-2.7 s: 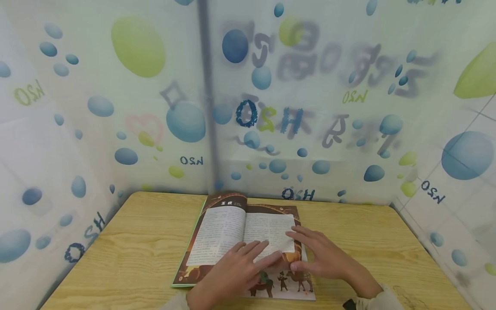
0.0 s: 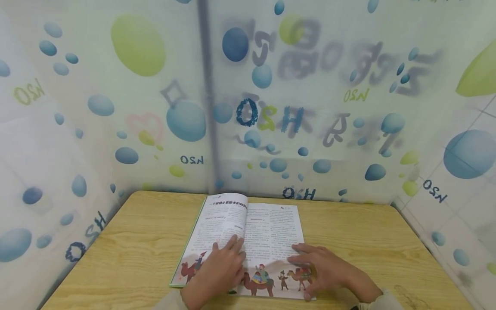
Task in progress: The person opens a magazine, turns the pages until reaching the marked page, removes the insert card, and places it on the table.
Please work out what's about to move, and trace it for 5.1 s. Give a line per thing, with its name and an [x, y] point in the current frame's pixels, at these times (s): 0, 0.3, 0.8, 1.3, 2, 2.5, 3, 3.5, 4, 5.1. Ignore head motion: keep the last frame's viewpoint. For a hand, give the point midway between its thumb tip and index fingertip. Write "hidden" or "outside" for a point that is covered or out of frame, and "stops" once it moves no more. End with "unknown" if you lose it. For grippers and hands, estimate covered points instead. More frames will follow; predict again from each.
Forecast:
left hand: [239, 264] [239, 264] [239, 264] [239, 264] [250, 265] [261, 277] [265, 269] [271, 277] [257, 267] [245, 258]
right hand: [289, 277] [289, 277] [289, 276] [288, 275] [285, 267] [283, 258] [284, 250] [289, 235] [292, 233] [291, 273]

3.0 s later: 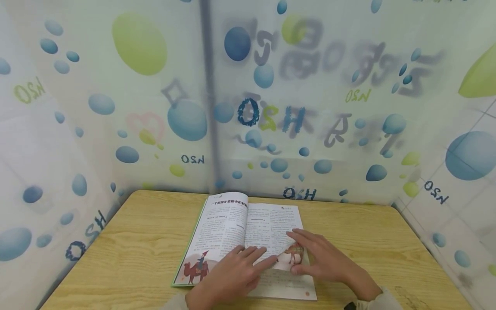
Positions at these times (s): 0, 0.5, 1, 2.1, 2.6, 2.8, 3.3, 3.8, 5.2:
left hand: [265, 269] [271, 278] [258, 267] [245, 258] [242, 255] [242, 256] [240, 255] [240, 255] [260, 271]
right hand: [285, 250] [290, 236] [293, 233] [292, 274] [291, 273] unknown

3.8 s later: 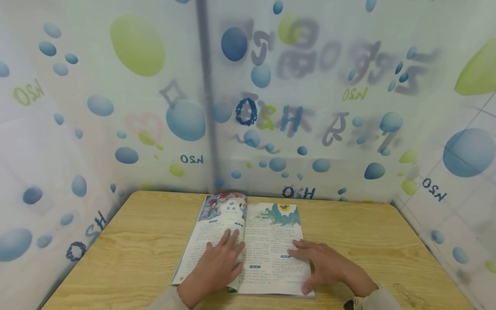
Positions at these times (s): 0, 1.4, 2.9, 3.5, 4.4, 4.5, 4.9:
left hand: [239, 254] [259, 269] [253, 264] [244, 259] [240, 257] stops
right hand: [288, 270] [283, 250] [286, 261] unknown

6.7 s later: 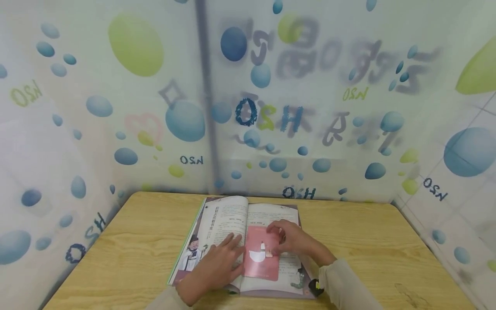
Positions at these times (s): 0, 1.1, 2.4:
pink insert card: [262, 252] [277, 249] [336, 251]
right hand: [264, 241] [281, 227] [336, 231]

